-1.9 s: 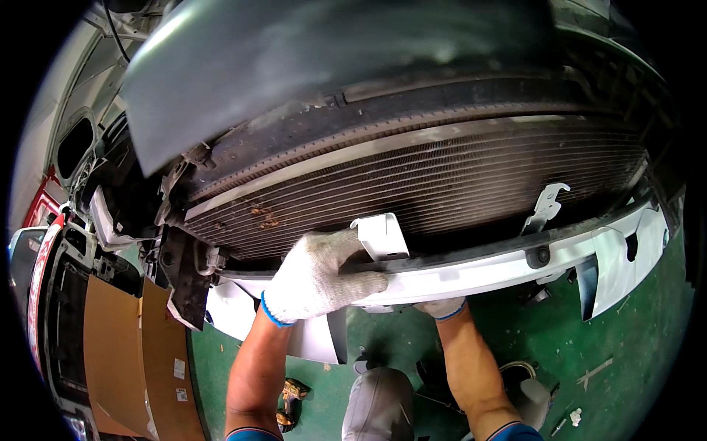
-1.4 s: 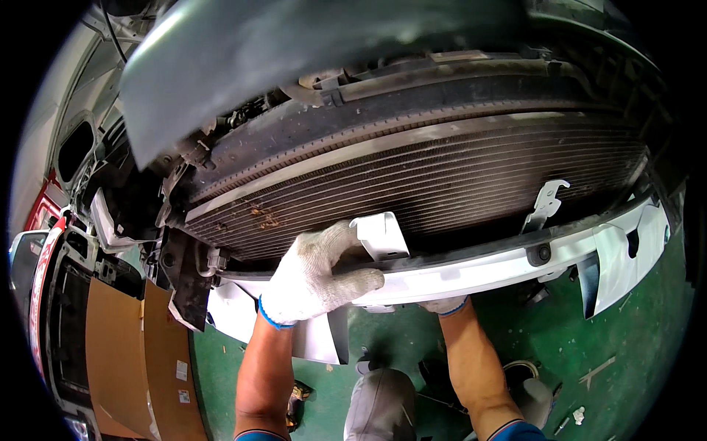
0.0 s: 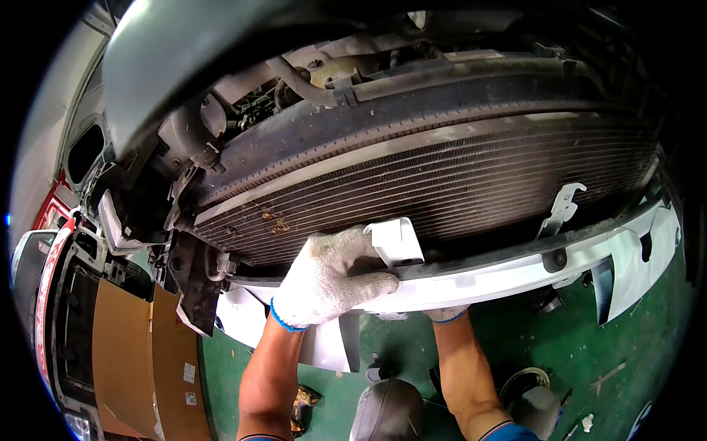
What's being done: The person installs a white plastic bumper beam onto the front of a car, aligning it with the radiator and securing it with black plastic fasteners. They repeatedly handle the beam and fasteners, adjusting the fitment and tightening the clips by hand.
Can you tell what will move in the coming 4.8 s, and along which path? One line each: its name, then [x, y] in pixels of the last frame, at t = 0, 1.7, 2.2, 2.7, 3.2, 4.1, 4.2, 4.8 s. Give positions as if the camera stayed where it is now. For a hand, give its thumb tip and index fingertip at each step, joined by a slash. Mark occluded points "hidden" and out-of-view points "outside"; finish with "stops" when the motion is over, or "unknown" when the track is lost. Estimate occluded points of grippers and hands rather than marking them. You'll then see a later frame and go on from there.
black cable with metal tab: hidden hidden [458, 294] [450, 276] [449, 279] [466, 293] stops
left hand: [392, 288]/[387, 250] [391, 255]/[385, 254] [388, 237]/[387, 228] [375, 231]/[374, 213] [379, 237]/[379, 230] [307, 212]/[297, 185] [297, 212]/[282, 182] [504, 200]/[504, 190]
right hand: [407, 275]/[423, 251] [433, 276]/[423, 265] [435, 314]/[427, 284] [417, 315]/[413, 293] [458, 294]/[457, 279] [522, 257]/[519, 251] [519, 256]/[516, 250] [522, 241]/[512, 231]

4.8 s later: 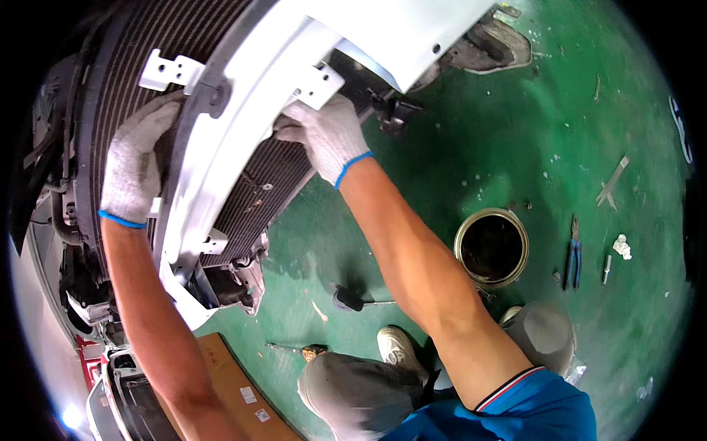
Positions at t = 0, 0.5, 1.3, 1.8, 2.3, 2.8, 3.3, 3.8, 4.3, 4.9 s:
black round car horn: [398, 112] [398, 112] [406, 129] [397, 157] [375, 151] [356, 141] [372, 159] [398, 192] [376, 202] [364, 208]
black cable with blue connector: [376, 99] [376, 99] [402, 91] [393, 101] [384, 97] [351, 82] [365, 111] [402, 119] [386, 157] [390, 157]
left hand: [164, 113]/[185, 96] [174, 105]/[188, 101] [162, 107]/[167, 96] [403, 189]/[355, 148] [388, 157]/[361, 129] [371, 152]/[338, 129] [386, 170]/[352, 139] [407, 210]/[368, 160] [386, 206]/[358, 169] [377, 206]/[352, 171]
right hand: [279, 97]/[278, 96] [308, 123]/[306, 112] [417, 121]/[418, 100] [413, 140]/[412, 126] [408, 52]/[399, 52] [364, 36]/[350, 29] [366, 57]/[361, 44] [412, 145]/[408, 125] [407, 161]/[377, 146] [395, 164]/[384, 148]

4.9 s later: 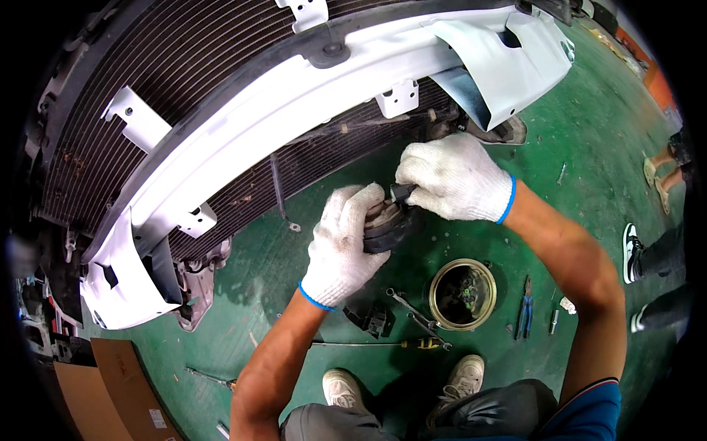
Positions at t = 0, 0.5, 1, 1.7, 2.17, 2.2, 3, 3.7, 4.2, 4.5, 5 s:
black round car horn: [387, 228] [352, 255] [351, 270] [331, 282] stops
black cable with blue connector: [402, 192] [408, 193] [420, 148] [416, 149] [416, 145] [416, 141] hidden hidden hidden hidden hidden
left hand: [382, 235]/[378, 191] [346, 267]/[332, 232] [348, 275]/[335, 255] [325, 276]/[310, 260] [338, 156]/[342, 145] [336, 144]/[343, 136] [371, 128]/[375, 120] [379, 138]/[390, 137] [374, 134]/[395, 123] [376, 129]/[398, 110] [389, 118]/[406, 100]
right hand: [414, 198]/[410, 180] [423, 191]/[409, 180] [436, 228]/[426, 206] [431, 129]/[425, 126] [422, 103]/[404, 107] [423, 104]/[404, 105] [497, 227]/[465, 197] [448, 24]/[435, 2] [471, 35]/[467, 25] [466, 21]/[457, 7] [391, 39]/[406, 52]

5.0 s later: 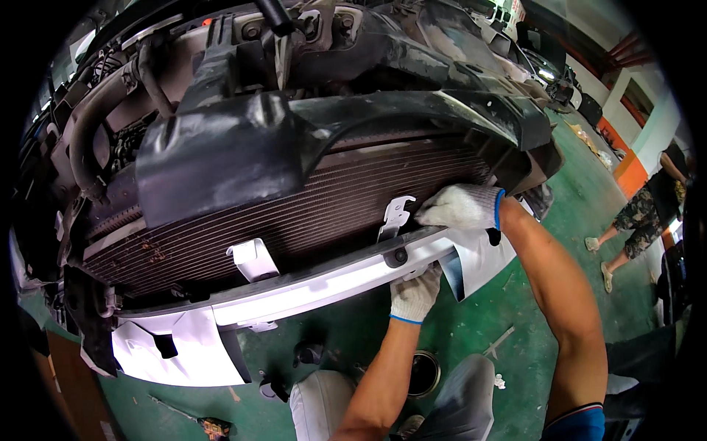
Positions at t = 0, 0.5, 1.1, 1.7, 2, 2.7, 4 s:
black cable with blue connector: hidden hidden hidden [423, 212] [420, 213] [442, 208] [440, 204]
left hand: [394, 254]/[410, 244] [396, 253]/[414, 242] [381, 252]/[397, 242] [383, 248]/[401, 234] [385, 244]/[406, 234] [357, 258]/[376, 241] [338, 271]/[350, 256]
right hand: [422, 218]/[425, 219] [423, 214]/[436, 222] [423, 220]/[420, 222] [427, 217]/[424, 217] [425, 221]/[421, 218] [445, 223]/[430, 210] [438, 214]/[430, 199]

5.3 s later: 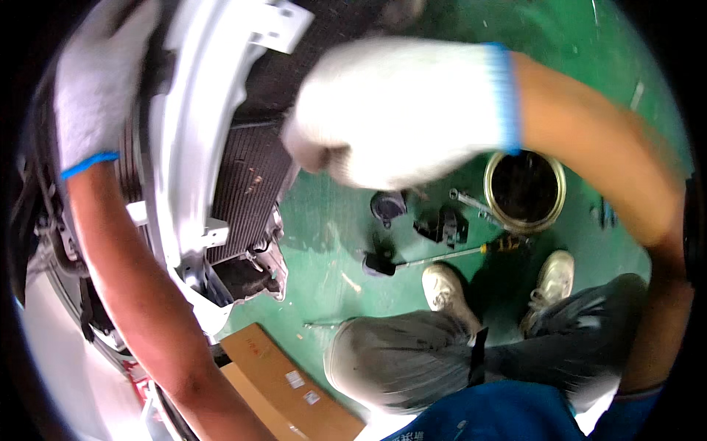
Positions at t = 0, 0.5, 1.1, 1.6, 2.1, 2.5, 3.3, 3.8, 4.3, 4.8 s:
black cable with metal tab: [256, 121] [223, 141] [249, 135] hidden hidden hidden [120, 121] [120, 104] stops
left hand: [149, 5]/outside [127, 23]/[121, 6] [152, 7]/outside [136, 188]/[130, 166] [146, 163]/[155, 138] [151, 179]/[161, 155] [118, 135]/[115, 121] [142, 110]/[136, 106] [129, 113]/[129, 102] [133, 112]/[130, 101]
right hand: [350, 152]/[335, 154] [248, 124]/[241, 109] [256, 138]/[262, 125] [249, 152]/[248, 143] [243, 163]/[212, 150] [245, 129]/[207, 135] [286, 161]/[260, 143] [309, 194]/[278, 167] [214, 197]/[191, 159] [112, 88]/[117, 85]

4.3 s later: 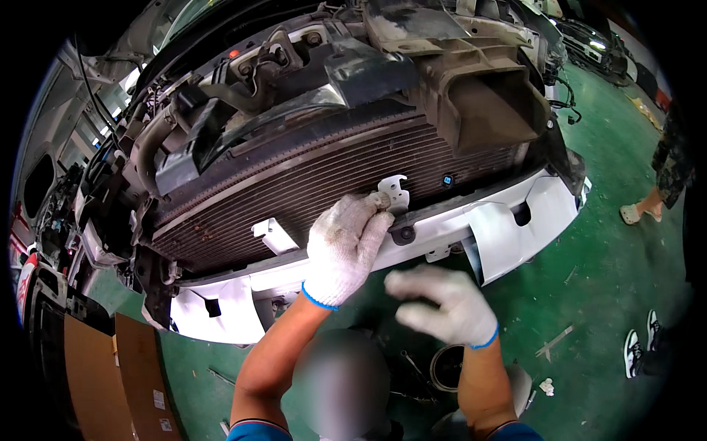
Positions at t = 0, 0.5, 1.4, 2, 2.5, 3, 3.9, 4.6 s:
black cable with blue connector: [449, 181] [455, 187] [466, 197] [456, 190] [448, 186] [448, 186] hidden hidden
black cable with metal tab: [380, 200] [394, 217] [396, 201] [393, 202] [392, 204] [377, 212] hidden hidden
left hand: [382, 218]/[380, 205] [389, 226]/[388, 213] [386, 206]/[377, 204] [387, 205]/[378, 207] [393, 212]/[381, 203] [341, 279]/[341, 262] [376, 372]/[376, 363] [370, 384]/[372, 377]
right hand: [404, 313]/[395, 284] [409, 216]/[401, 204] [448, 198]/[449, 178] [443, 188]/[443, 172] [479, 189]/[479, 173] [470, 190]/[466, 170] unknown

